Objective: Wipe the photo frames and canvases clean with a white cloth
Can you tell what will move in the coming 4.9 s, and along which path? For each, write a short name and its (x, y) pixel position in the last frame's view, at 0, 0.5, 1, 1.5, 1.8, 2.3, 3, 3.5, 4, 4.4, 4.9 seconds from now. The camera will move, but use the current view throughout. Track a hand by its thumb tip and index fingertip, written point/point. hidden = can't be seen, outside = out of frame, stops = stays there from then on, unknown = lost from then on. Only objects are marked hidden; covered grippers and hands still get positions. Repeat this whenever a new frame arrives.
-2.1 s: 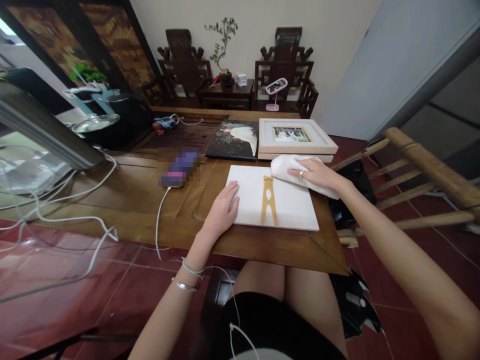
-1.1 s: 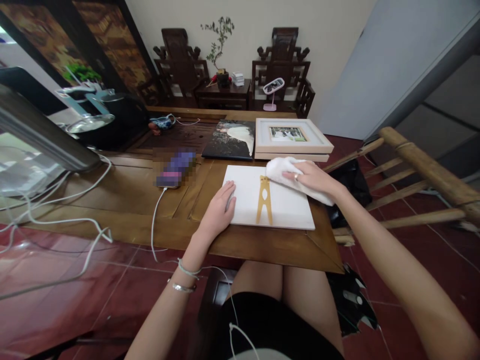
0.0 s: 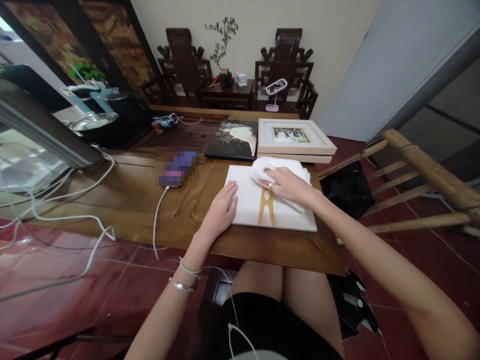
white cloth: (280, 177) (275, 215) (260, 180) (276, 193) (250, 168) (296, 171) (302, 183) (305, 188) (310, 205) (300, 173) (321, 224)
left hand: (237, 197)/(240, 186) (235, 197)/(241, 186) (228, 190)/(234, 179) (237, 195)/(241, 184) stops
right hand: (264, 181)/(263, 184) (267, 238)/(255, 239) (248, 198)/(239, 198) (265, 205)/(263, 207) (242, 179)/(238, 180) (279, 168)/(281, 169) (292, 190)/(296, 193) (295, 198)/(302, 203) (299, 215)/(304, 219) (286, 172)/(291, 179) (307, 242)/(317, 248)

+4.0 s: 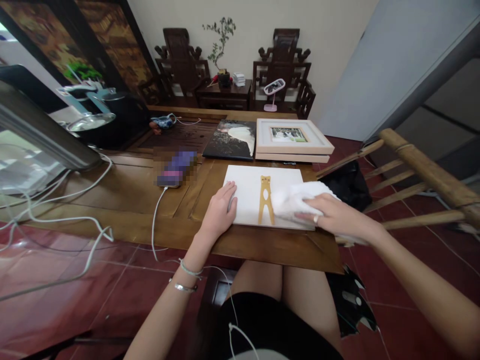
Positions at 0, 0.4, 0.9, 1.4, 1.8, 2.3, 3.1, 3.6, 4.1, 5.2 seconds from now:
white cloth: (309, 204) (298, 172) (319, 222) (289, 180) (288, 219) (278, 177) (273, 187) (257, 202) (269, 173) (313, 214)
right hand: (298, 215)/(303, 219) (284, 172)/(290, 179) (306, 241)/(316, 247) (269, 174)/(271, 180) (280, 238)/(272, 243) (263, 186)/(260, 185) (259, 198)/(261, 199) (252, 228)/(246, 233) (248, 176)/(254, 180) (304, 231)/(307, 234)

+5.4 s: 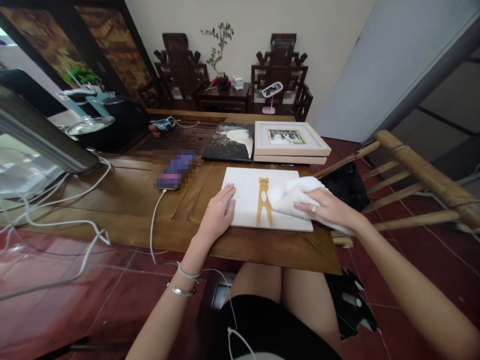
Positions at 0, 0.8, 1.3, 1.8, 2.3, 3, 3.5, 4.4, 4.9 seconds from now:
white cloth: (304, 198) (313, 217) (298, 183) (281, 209) (278, 190) (273, 221) (266, 180) (259, 172) (274, 171)
right hand: (295, 204)/(303, 211) (297, 226)/(306, 236) (285, 178)/(286, 183) (269, 236)/(255, 231) (261, 196)/(268, 201) (261, 248)/(251, 248) (249, 191)/(242, 189) (236, 173)/(243, 177) (260, 167)/(262, 171)

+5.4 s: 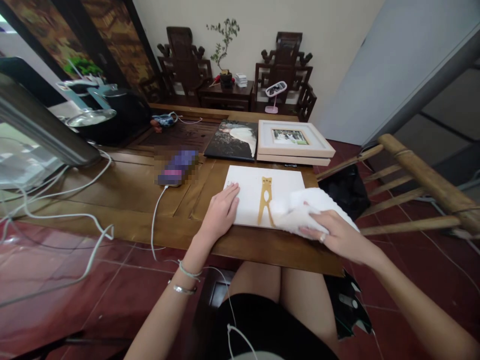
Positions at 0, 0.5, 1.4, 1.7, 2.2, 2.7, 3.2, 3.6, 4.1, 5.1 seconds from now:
white cloth: (313, 213) (303, 181) (313, 211) (294, 180) (290, 231) (282, 182) (277, 211) (278, 199) (261, 185) (254, 170)
left hand: (237, 199)/(243, 189) (237, 199)/(243, 189) (237, 201)/(243, 189) (237, 201)/(243, 189) (237, 201)/(243, 189) (237, 201)/(242, 189) (235, 200)/(242, 189) (235, 200)/(242, 189) (227, 190)/(233, 180) (237, 200)/(243, 190)
right hand: (300, 226)/(307, 234) (290, 177)/(295, 184) (295, 216)/(303, 226) (278, 172)/(280, 179) (273, 251)/(264, 252) (263, 183)/(268, 189) (262, 239)/(253, 233) (262, 210)/(263, 209) (245, 206)/(238, 201) (237, 169)/(242, 173)

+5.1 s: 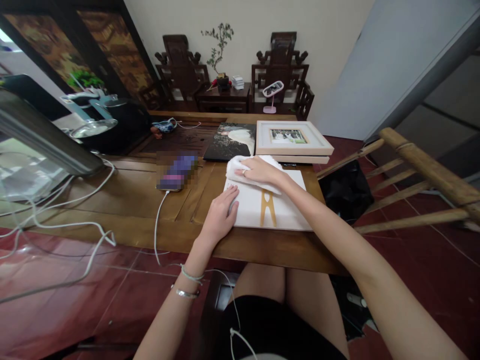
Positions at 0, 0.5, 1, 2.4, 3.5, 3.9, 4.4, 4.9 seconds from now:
white cloth: (253, 171) (306, 185) (308, 204) (259, 187) (303, 183) (318, 208) (283, 193) (312, 186)
white wedding portrait panel with yellow stand: (268, 198) (267, 198) (267, 198) (269, 198) (268, 199) (266, 198) (255, 187) (276, 199)
left hand: (238, 202)/(243, 191) (237, 202)/(243, 191) (237, 202)/(243, 191) (226, 195)/(232, 181) (235, 202)/(232, 187) (219, 189)/(224, 179) (187, 177)/(203, 139) (236, 232)/(242, 219)
right hand: (236, 171)/(242, 174) (294, 184)/(298, 193) (300, 209)/(304, 215) (245, 205)/(240, 207) (293, 176)/(293, 182) (303, 215)/(317, 227) (261, 238)/(254, 228) unknown

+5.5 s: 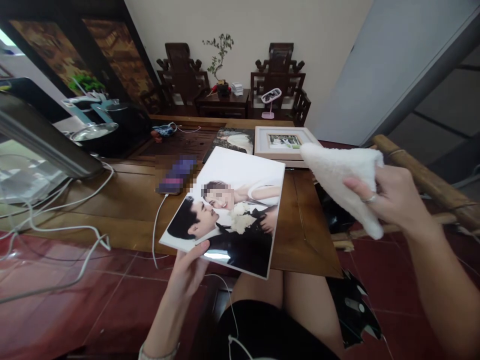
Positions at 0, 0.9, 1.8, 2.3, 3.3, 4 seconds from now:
white cloth: (347, 180) (298, 202) stops
white wedding portrait panel with yellow stand: (229, 208) (219, 202) (214, 129) (219, 126) (227, 146) (231, 148)
black wedding photo panel: (235, 141) (235, 141) (227, 153) (222, 163) (213, 211) (214, 211)
left hand: (207, 238)/(204, 221) (205, 231)/(194, 212) (225, 160)/(225, 159) (216, 182)/(217, 183) (207, 251)/(201, 249) (207, 252)/(200, 248)
right hand: (342, 178)/(364, 191) (265, 256)/(263, 242) (252, 146)/(230, 130) (250, 141)/(233, 128) (238, 160)/(227, 149) (238, 166)/(232, 154)

